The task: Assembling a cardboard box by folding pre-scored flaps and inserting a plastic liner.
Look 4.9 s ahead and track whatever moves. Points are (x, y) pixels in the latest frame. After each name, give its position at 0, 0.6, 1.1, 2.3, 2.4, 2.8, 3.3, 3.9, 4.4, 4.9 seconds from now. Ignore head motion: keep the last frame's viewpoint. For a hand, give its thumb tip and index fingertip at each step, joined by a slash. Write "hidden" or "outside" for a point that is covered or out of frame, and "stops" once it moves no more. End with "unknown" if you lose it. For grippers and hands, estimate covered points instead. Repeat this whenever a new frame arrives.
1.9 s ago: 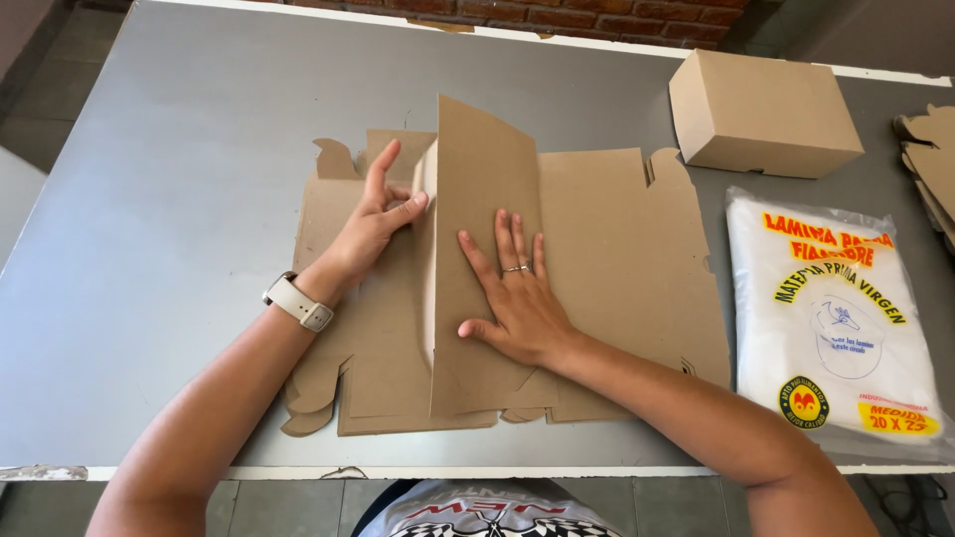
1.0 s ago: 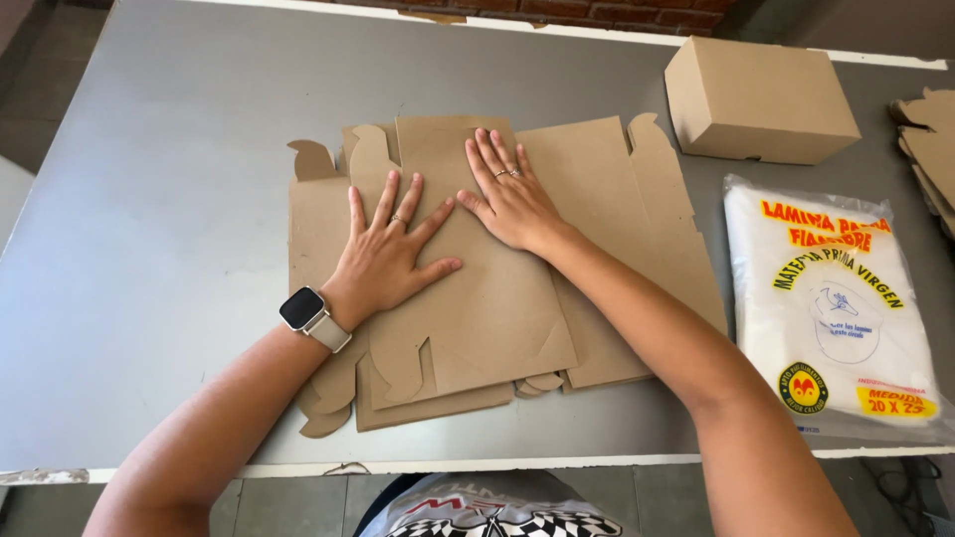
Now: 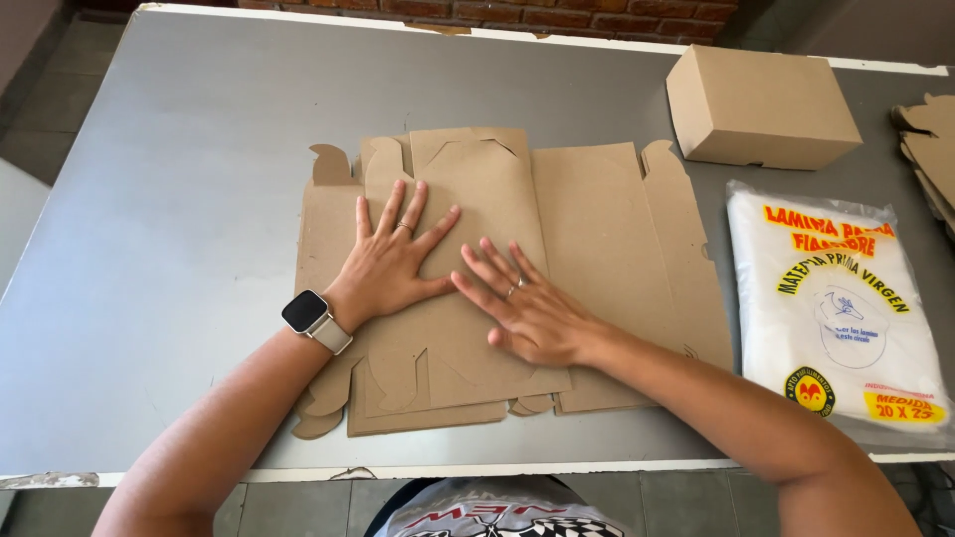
brown cardboard box blank: (463, 272) (500, 253) (546, 259) (526, 275) (524, 272) (533, 265) (545, 271) (542, 269) (543, 278) (539, 280)
left hand: (465, 280)/(455, 207) (397, 89)/(407, 70) (598, 375)/(617, 283) (340, 255)/(314, 204) (344, 256)/(318, 207) (363, 225)/(332, 165) (452, 286)/(439, 215) (472, 316)/(457, 236) (472, 366)/(460, 272) (447, 334)/(412, 258)
right hand: (487, 339)/(449, 277) (685, 345)/(628, 209) (650, 328)/(647, 242) (458, 345)/(429, 272) (459, 343)/(429, 273) (461, 340)/(429, 274) (462, 260)/(444, 230) (400, 143)/(413, 90) (390, 231)/(362, 213) (399, 199)/(373, 172)

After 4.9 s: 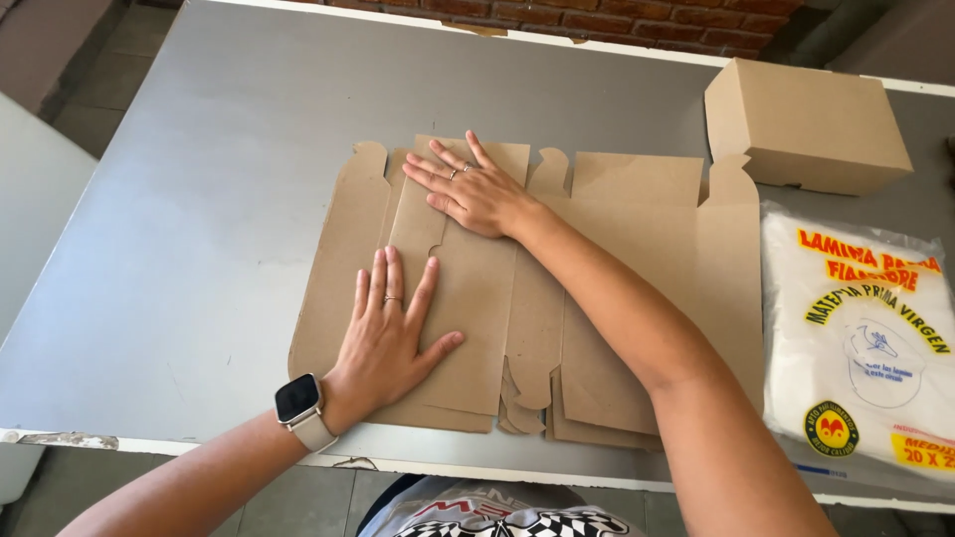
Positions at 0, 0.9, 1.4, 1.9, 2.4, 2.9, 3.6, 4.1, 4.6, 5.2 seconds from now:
brown cardboard box blank: (560, 291) (558, 294) (532, 258) (523, 251) (573, 268) (584, 263) (568, 273) (553, 274) stops
left hand: (463, 337)/(434, 259) (452, 370)/(391, 308) (316, 218)/(337, 221) (360, 210)/(371, 188) (573, 296)/(543, 253) (636, 347)/(622, 281) (602, 274)/(594, 236) (557, 245)/(520, 177) (562, 215)/(529, 158) (526, 247)/(514, 181)
right hand: (427, 199)/(404, 171) (554, 270)/(538, 220) (657, 333)/(648, 270) (640, 316)/(606, 285) (642, 316)/(631, 260) (710, 297)/(704, 230) (605, 306)/(588, 259) (600, 319)/(583, 267) (593, 311)/(592, 269) (593, 308)/(594, 246)

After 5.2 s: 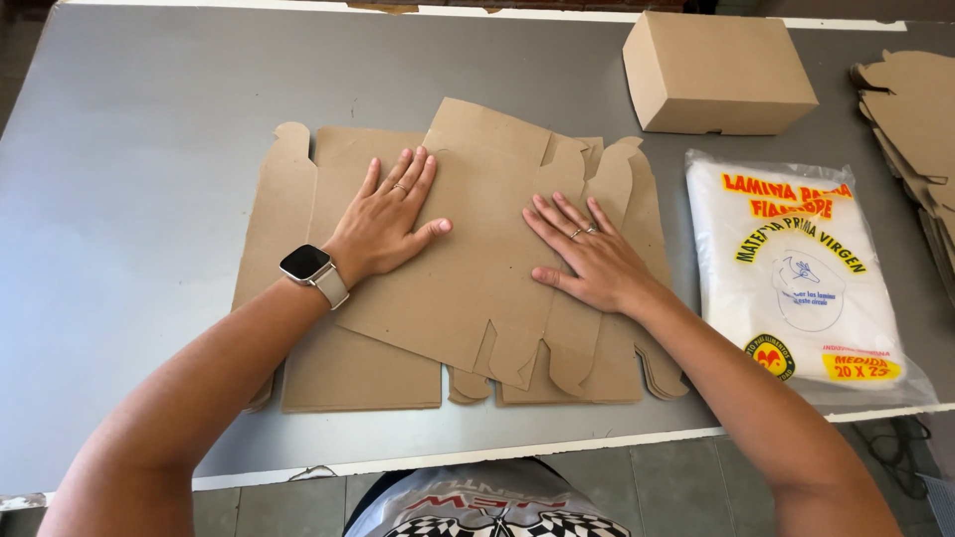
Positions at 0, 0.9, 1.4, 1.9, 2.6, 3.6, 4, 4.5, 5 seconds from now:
brown cardboard box blank: (485, 251) (489, 251) (490, 233) (421, 224) (476, 235) (472, 218) (489, 217) (486, 237) (501, 242)
left hand: (454, 227)/(435, 162) (467, 224)/(428, 163) (513, 277)/(468, 160) (211, 129)/(290, 79) (311, 418)/(298, 286) (294, 295)/(305, 300) (353, 305)/(356, 312) (284, 195)/(273, 184) (289, 139)/(287, 129)
right hand: (531, 278)/(524, 217) (567, 235)/(603, 157) (629, 223)/(622, 107) (500, 382)/(475, 266) (465, 404)/(426, 319) (398, 296)/(394, 293) (389, 304)/(395, 293) (378, 266)/(379, 247) (391, 140)/(381, 115)

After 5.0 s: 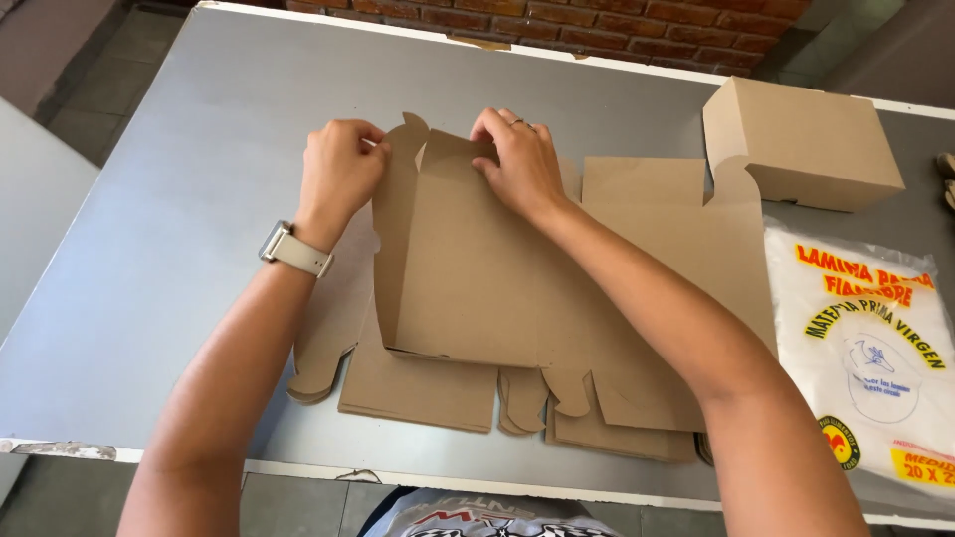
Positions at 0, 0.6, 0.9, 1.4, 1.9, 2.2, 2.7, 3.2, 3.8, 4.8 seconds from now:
brown cardboard box blank: (567, 276) (565, 277) (560, 277) (566, 278) (573, 274) (574, 274) (576, 273) (580, 271) (525, 267) (504, 256)
left hand: (385, 151)/(384, 141) (406, 159)/(413, 162) (405, 149)/(415, 155) (403, 168)/(420, 178) (406, 162)/(425, 169) (411, 170)/(427, 178) (420, 192)/(421, 182) (428, 175)/(427, 163) (501, 176)/(495, 149) (610, 350)/(608, 346)
right hand: (477, 164)/(473, 141) (482, 172)/(475, 173) (485, 178)/(477, 177) (480, 177)/(470, 180) (483, 184)/(475, 190) (473, 186)/(456, 193) (472, 184)/(466, 179) (476, 180)/(471, 174) (578, 207)/(559, 204) (744, 380)/(715, 358)

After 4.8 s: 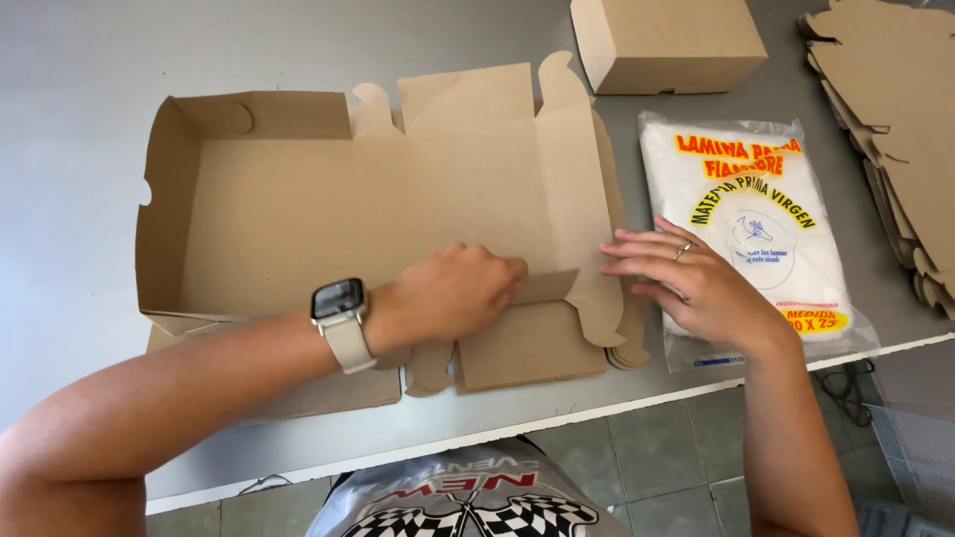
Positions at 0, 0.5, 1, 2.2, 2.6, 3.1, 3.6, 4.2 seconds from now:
brown cardboard box blank: (380, 216) (379, 211) (366, 209) (380, 238) (385, 248) (386, 245) (379, 247) (372, 237)
left hand: (502, 291)/(502, 287) (509, 260)/(504, 277) (514, 271)/(505, 261) (478, 132)/(490, 108) (470, 146)/(495, 131) (465, 145)/(514, 116) (398, 408)/(388, 348) (395, 333)/(380, 334)
right hand: (633, 290)/(602, 275) (583, 275)/(588, 268) (542, 263)/(557, 271) (570, 117)/(561, 105) (555, 129)/(551, 126) (548, 129)/(540, 120) (538, 328)/(526, 306) (420, 331)/(434, 325)

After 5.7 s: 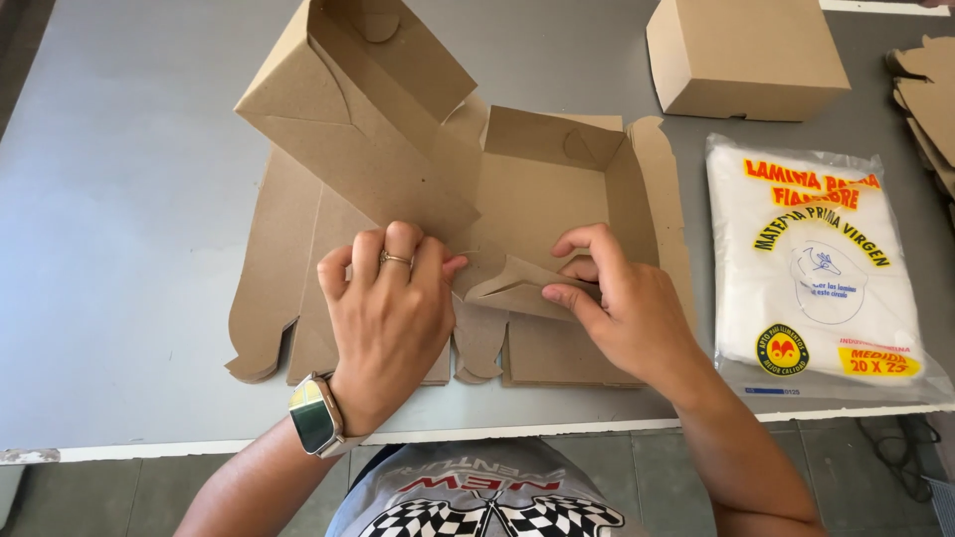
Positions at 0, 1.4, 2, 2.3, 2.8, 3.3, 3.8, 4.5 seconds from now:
brown cardboard box blank: (463, 186) (444, 185) (530, 184) (521, 180) (518, 180) (509, 176) (491, 176) (487, 176)
left hand: (459, 251)/(426, 277) (473, 310)/(495, 285) (346, 265)/(422, 256) (518, 332)/(508, 288) (482, 278)/(468, 290) (499, 281)/(489, 296) (508, 285)/(496, 296) (522, 283)/(514, 290)
right hand: (553, 287)/(556, 255) (511, 326)/(516, 306) (607, 291)/(542, 272) (549, 290)/(556, 290) (549, 270)/(555, 282) (575, 251)/(560, 265) (532, 272)/(525, 288) (551, 282)/(587, 234)

